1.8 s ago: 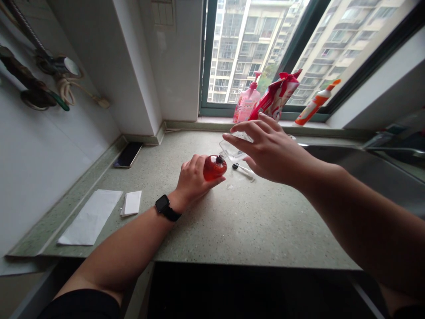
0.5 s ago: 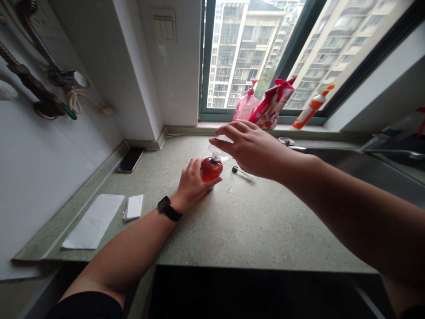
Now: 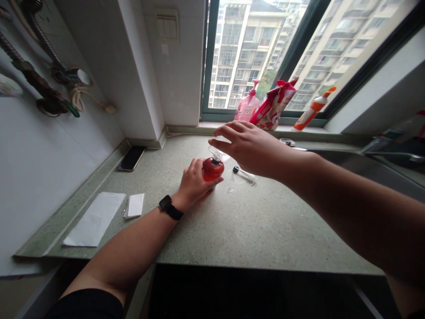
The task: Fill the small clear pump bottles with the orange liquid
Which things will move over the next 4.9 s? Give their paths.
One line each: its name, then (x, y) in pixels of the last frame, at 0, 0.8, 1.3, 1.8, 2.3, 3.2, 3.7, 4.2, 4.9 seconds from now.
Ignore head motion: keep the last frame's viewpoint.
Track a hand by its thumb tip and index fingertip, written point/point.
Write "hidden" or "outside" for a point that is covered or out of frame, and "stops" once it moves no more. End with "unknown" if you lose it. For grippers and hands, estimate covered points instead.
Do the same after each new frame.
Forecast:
clear square bottle: (222, 149) (218, 150) (214, 152) stops
right hand: (229, 150)/(208, 145) (223, 150)/(205, 148) (218, 152)/(201, 150) (215, 153)/(201, 152) (215, 153)/(202, 152) (222, 150)/(204, 150) (221, 152)/(207, 152) (219, 154)/(203, 154) (216, 154)/(204, 154)

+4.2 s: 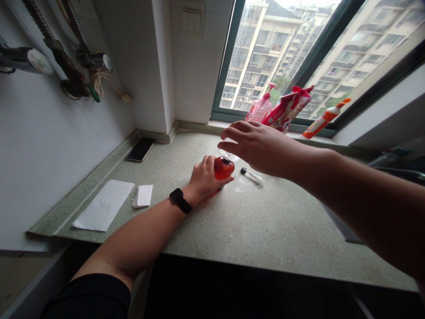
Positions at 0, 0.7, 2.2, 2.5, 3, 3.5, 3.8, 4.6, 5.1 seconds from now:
amber bottle: (224, 167) (223, 168) (224, 168) (224, 167) (224, 166) (236, 160) stops
clear square bottle: (230, 150) (229, 150) (239, 149) (249, 153) (251, 165) (248, 170) (242, 177) (238, 179) (239, 179)
white pump head with tube: (255, 177) (255, 177) (255, 177) (255, 177) hidden hidden hidden (255, 178) (266, 172)
left hand: (233, 179)/(218, 164) (233, 179)/(218, 164) (233, 180)/(218, 163) (232, 180)/(218, 163) (228, 177)/(214, 160) (224, 170)/(209, 142) (242, 189)/(233, 161) (237, 192)/(235, 163) (237, 192)/(234, 166)
right hand: (235, 152)/(218, 151) (231, 153)/(219, 151) (245, 152)/(225, 145) (248, 162)/(239, 142) (251, 174)/(256, 158) (247, 180)/(250, 167) (245, 191)/(244, 173) (255, 177)/(258, 175) (265, 178)/(263, 172)

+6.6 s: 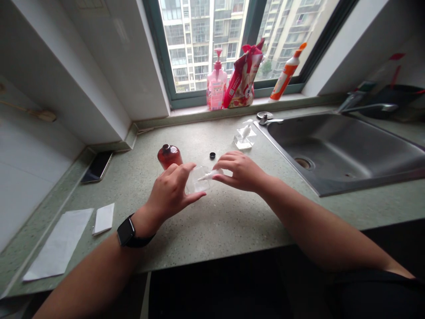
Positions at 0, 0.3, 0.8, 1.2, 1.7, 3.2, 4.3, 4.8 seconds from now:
clear square bottle: (198, 179) (198, 179) (198, 180) (199, 180) (200, 181) (162, 146) (129, 160) (127, 162)
white pump head with tube: (214, 174) (215, 173) (215, 175) (215, 175) (215, 175) (163, 128) hidden (119, 152)
left hand: (207, 193)/(196, 167) (207, 193)/(197, 167) (208, 194)/(197, 168) (209, 194)/(199, 168) (209, 195)/(199, 168) (164, 163)/(128, 136) (125, 150)/(96, 143) (178, 173)/(178, 164)
right hand: (211, 179)/(213, 173) (213, 178)/(215, 175) (213, 179)/(216, 175) (213, 178)/(215, 176) (213, 179)/(215, 176) (233, 145)/(223, 159) (251, 135)/(265, 124) (240, 138)/(253, 129)

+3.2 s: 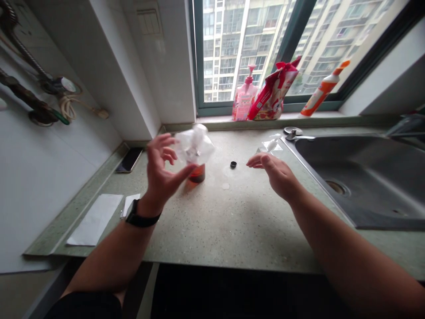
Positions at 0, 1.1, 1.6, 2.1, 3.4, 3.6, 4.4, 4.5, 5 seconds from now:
clear square bottle: (195, 149) (157, 158) stops
white pump head with tube: (199, 134) hidden (154, 150) stops
clear square bottle: (268, 149) (268, 149) (274, 150) (245, 191) (234, 178) (233, 180) (230, 183) stops
white pump head with tube: (273, 143) (273, 143) (277, 139) (236, 177) (231, 167) (230, 169) (241, 173) (241, 173) (239, 176)
left hand: (195, 165)/(169, 138) (157, 148)/(135, 140) (203, 176)/(206, 167) (218, 187)/(218, 161) (223, 193)/(216, 167) (224, 194)/(215, 160) (227, 197)/(216, 164) stops
right hand: (261, 157)/(247, 169) (277, 149)/(294, 139) (264, 150)/(279, 143) (243, 195)/(225, 172) (230, 196)/(227, 168) (230, 198)/(225, 169) (226, 188)/(225, 174) stops

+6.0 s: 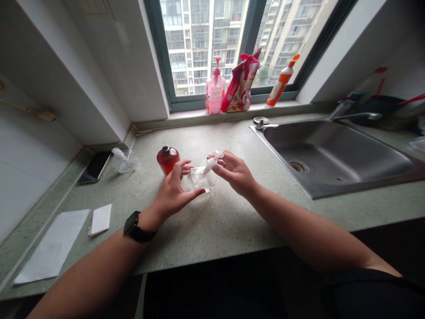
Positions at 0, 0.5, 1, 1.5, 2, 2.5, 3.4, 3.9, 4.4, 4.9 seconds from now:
white pump head with tube: (213, 160) (216, 157) (218, 155) (219, 155) (221, 154) (230, 141) (221, 166) (221, 170) stops
right hand: (211, 168)/(207, 161) (215, 163)/(212, 156) (217, 160)/(215, 153) (218, 161)/(216, 153) (219, 159)/(216, 151) (230, 145)/(230, 141) (223, 168)/(215, 168) (224, 171)/(214, 171) stops

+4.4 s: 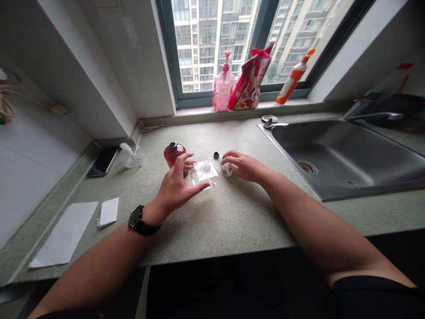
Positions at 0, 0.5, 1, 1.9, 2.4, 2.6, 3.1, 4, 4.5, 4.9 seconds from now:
amber bottle: (175, 154) (175, 154) (175, 154) (175, 154) (175, 154) (175, 154) (177, 158) (188, 166) stops
clear square bottle: (204, 173) (204, 173) (204, 172) (204, 167) (211, 165) (216, 157) (218, 152) (223, 149) (222, 152) (222, 153)
white pump head with tube: (227, 168) (226, 169) (223, 170) hidden hidden hidden (215, 175) stops
left hand: (209, 185)/(194, 156) (208, 185)/(194, 156) (208, 185)/(193, 154) (207, 183)/(186, 150) (193, 181)/(175, 144) (181, 161)/(156, 135) (189, 167)/(177, 151) (199, 177)/(188, 154) stops
right hand: (231, 168)/(220, 168) (231, 167)/(219, 169) (227, 168)/(216, 170) (216, 178)/(210, 159) (213, 184)/(210, 159) (217, 174)/(217, 152) (218, 166)/(227, 145) (223, 165)/(230, 135) (222, 166)/(225, 137) (224, 165)/(225, 137)

